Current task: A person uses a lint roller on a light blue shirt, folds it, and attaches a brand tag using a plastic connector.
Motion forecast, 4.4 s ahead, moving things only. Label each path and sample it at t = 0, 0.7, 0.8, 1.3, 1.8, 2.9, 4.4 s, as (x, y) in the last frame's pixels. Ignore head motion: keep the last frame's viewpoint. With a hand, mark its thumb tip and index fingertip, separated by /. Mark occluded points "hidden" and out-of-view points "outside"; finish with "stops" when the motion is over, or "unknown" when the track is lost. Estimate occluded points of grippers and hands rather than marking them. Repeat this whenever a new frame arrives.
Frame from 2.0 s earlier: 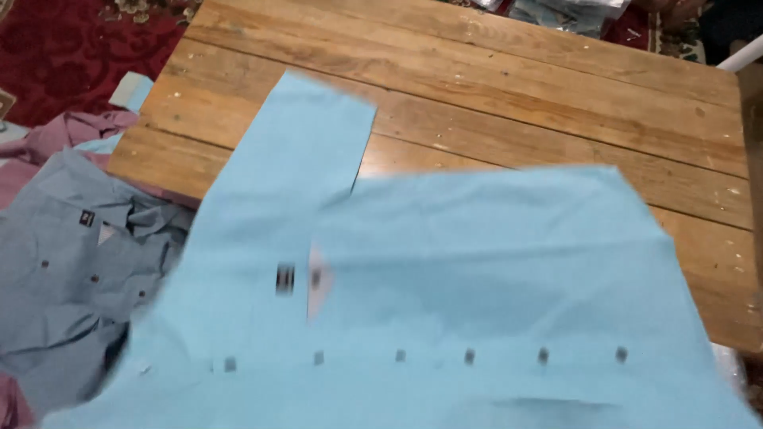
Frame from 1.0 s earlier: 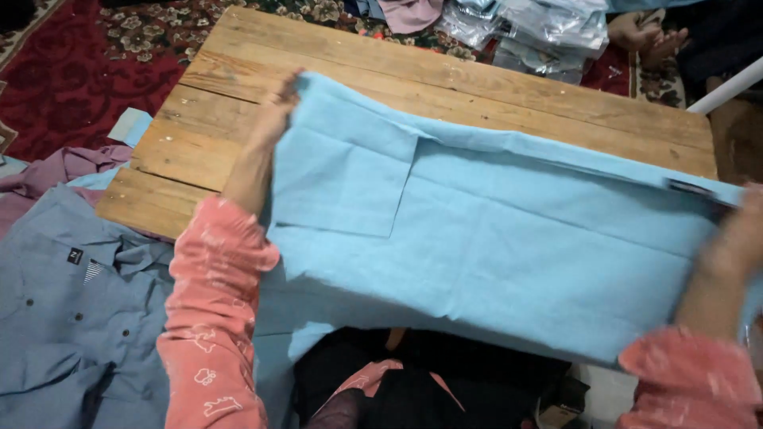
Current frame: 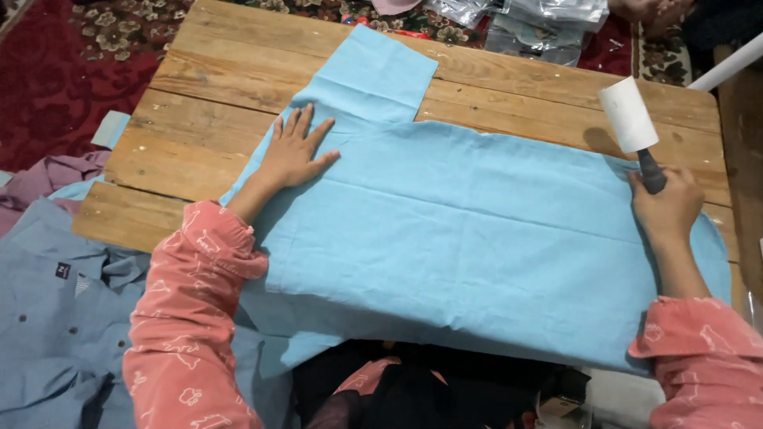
light blue shirt: (465, 244) (462, 243) (461, 240) (441, 234) (440, 229) (450, 256) (457, 261)
lint roller: (634, 131) (480, 126) (493, 96) (373, 80) (320, 25) (511, 258) (677, 257)
left hand: (333, 152)/(325, 117) (283, 147)/(258, 130) (284, 148)/(257, 133) (278, 148)/(254, 138) (256, 139)/(252, 145) (250, 145)/(247, 151) (302, 197)/(290, 163)
right hand: (634, 176)/(649, 175) (514, 151)/(516, 140) (522, 124)/(530, 116) (413, 89)/(404, 80) (369, 70)/(383, 58) (574, 322)/(555, 276) (679, 314)/(704, 292)

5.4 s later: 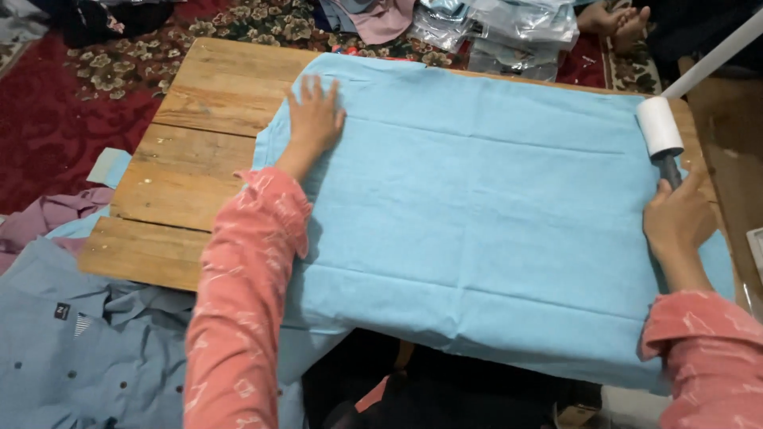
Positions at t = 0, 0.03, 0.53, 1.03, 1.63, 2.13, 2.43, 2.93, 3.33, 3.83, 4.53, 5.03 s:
light blue shirt: (471, 214) (469, 214) (455, 217) (462, 220) (462, 214) (461, 211) (464, 210) (460, 211) stops
lint roller: (662, 141) (660, 142) (565, 203) (591, 138) (617, 72) (640, 95) (684, 67) (635, 130) (557, 139) (641, 43) (649, 247) (668, 200)
left hand: (343, 111)/(333, 79) (344, 117)/(335, 84) (295, 164)/(290, 134) stops
right hand: (668, 185)/(692, 165) (668, 186)/(691, 164) (589, 271)/(595, 233) unknown

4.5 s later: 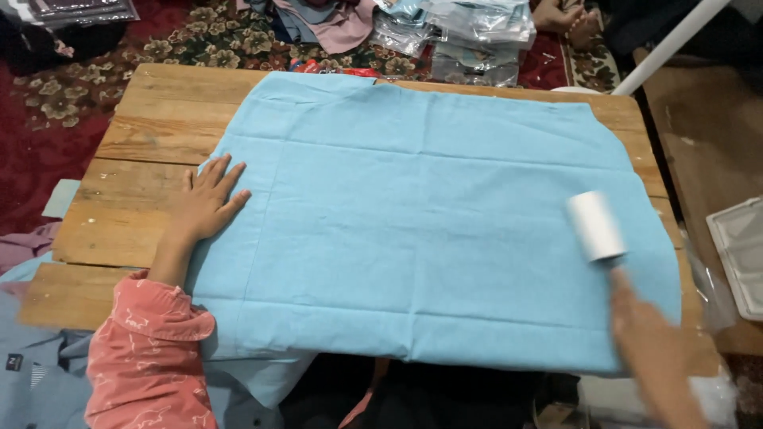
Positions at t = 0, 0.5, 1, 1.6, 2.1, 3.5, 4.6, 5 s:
light blue shirt: (420, 224) (416, 221) (423, 227) (417, 229) (393, 223) (400, 218) (422, 221) (428, 220)
lint roller: (601, 241) (609, 195) (461, 169) (322, 220) (298, 87) (302, 174) (547, 260) (588, 269)
left hand: (246, 196)/(239, 165) (244, 193)/(238, 165) (238, 193)/(236, 169) (216, 185)/(213, 168) (215, 185)/(200, 166) (216, 191)/(202, 162) (221, 193)/(230, 171) (225, 193)/(234, 173)
right hand: (618, 307)/(622, 275) (624, 272)/(625, 279) (520, 199)/(494, 173) (379, 195)/(351, 196) (348, 104)/(323, 89) (351, 154)/(327, 157) (549, 337)/(559, 305) (606, 332)/(610, 304)

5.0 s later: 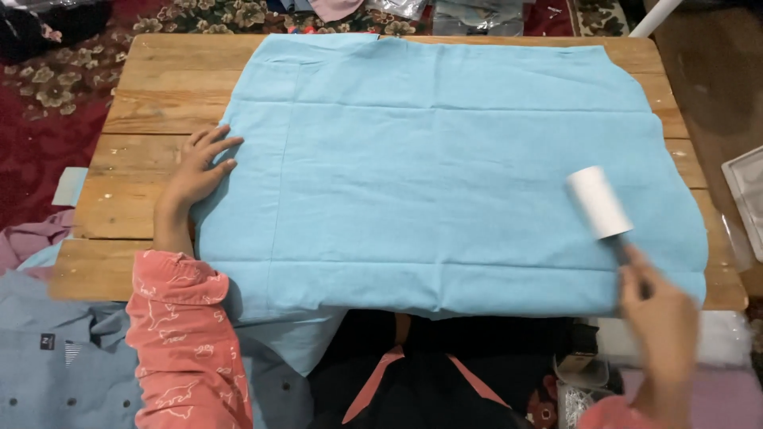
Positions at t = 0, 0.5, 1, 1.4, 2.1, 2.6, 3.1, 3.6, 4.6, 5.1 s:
light blue shirt: (439, 181) (438, 176) (430, 176) (430, 176) (438, 141) (440, 151) (444, 159) (444, 156) (430, 146) (432, 157)
lint roller: (606, 217) (667, 226) (728, 234) (576, 200) (540, 133) (645, 205) (595, 240) (581, 197) (237, 250) (452, 243)
left hand: (232, 165)/(239, 144) (233, 161)/(240, 139) (230, 190)/(230, 166) (264, 218)/(256, 180) (281, 162)/(266, 127) (278, 232)/(254, 168) (275, 243)/(252, 174) (256, 227)/(240, 189) (208, 230)/(223, 200) (245, 231)/(220, 204)
right hand: (625, 277)/(629, 250) (677, 297)/(690, 268) (705, 300)/(729, 298) (606, 253)/(610, 230) (582, 226)/(588, 229) (646, 259)/(650, 245) (606, 303)/(611, 297) (581, 274)/(592, 241) (288, 300)/(258, 268) (486, 305)/(485, 272)

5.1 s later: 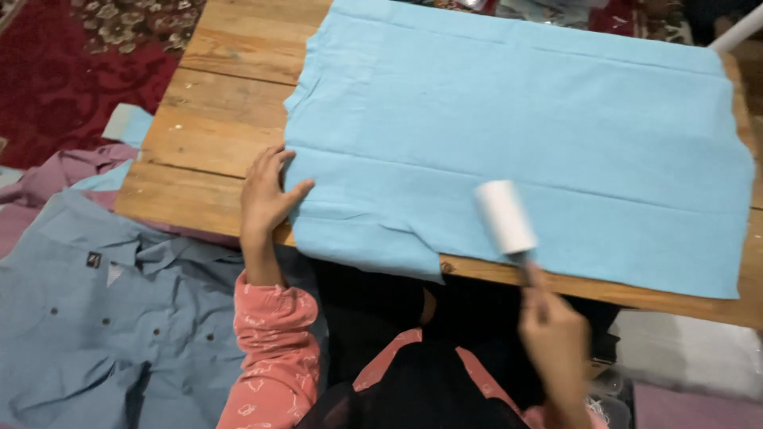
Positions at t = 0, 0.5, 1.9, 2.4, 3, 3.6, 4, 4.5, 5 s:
light blue shirt: (507, 143) (518, 159) (501, 182) (496, 144) (497, 135) (502, 128) (495, 134) stops
lint roller: (511, 230) outside hidden outside (664, 156) (682, 147) (608, 205) (746, 239) outside
left hand: (309, 184)/(290, 154) (303, 191)/(296, 166) (256, 318)/(258, 296) (311, 148)/(316, 131) (322, 146)/(342, 117) (304, 111)/(311, 100) (321, 170)/(300, 131) (322, 174)/(299, 139) (315, 173)/(295, 143)
right hand: (537, 296)/(541, 264) (757, 342)/(758, 338) outside (714, 204)/(728, 202) (674, 214)/(693, 204) (682, 205)/(697, 204) (613, 271)/(634, 274) (719, 299)/(743, 285) (755, 321)/outside

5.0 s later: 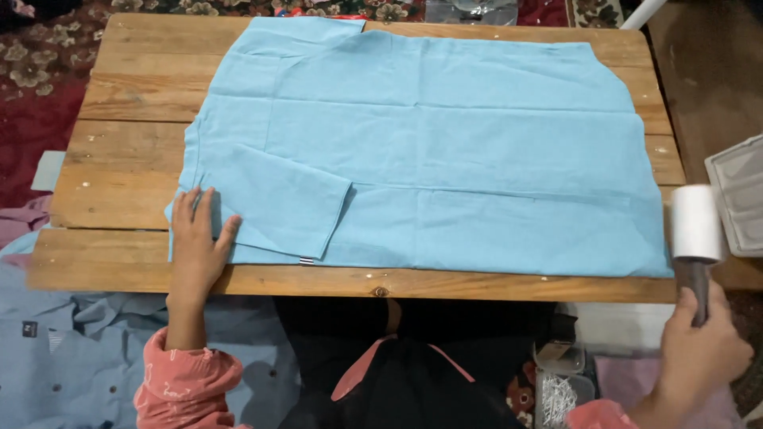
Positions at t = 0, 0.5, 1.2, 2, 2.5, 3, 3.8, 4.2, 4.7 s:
light blue shirt: (417, 153) (417, 156) (415, 154) (396, 157) (405, 152) (420, 155) (436, 153) (437, 135) (433, 140)
lint roller: (696, 242) (559, 217) (456, 179) (351, 197) (559, 186) (505, 162) (412, 120) (411, 119) (406, 125)
left hand: (237, 220)/(210, 192) (238, 223)/(217, 186) (207, 247)/(165, 222) (180, 255)/(165, 256) (181, 255)/(164, 251) (197, 254)/(179, 256) (291, 136)/(285, 102) (228, 176)/(236, 152) (182, 203)/(171, 176)
right hand: (683, 297)/(706, 282) (593, 262)/(599, 247) (502, 213)/(505, 197) (398, 207)/(401, 190) (601, 238)/(610, 232) unknown

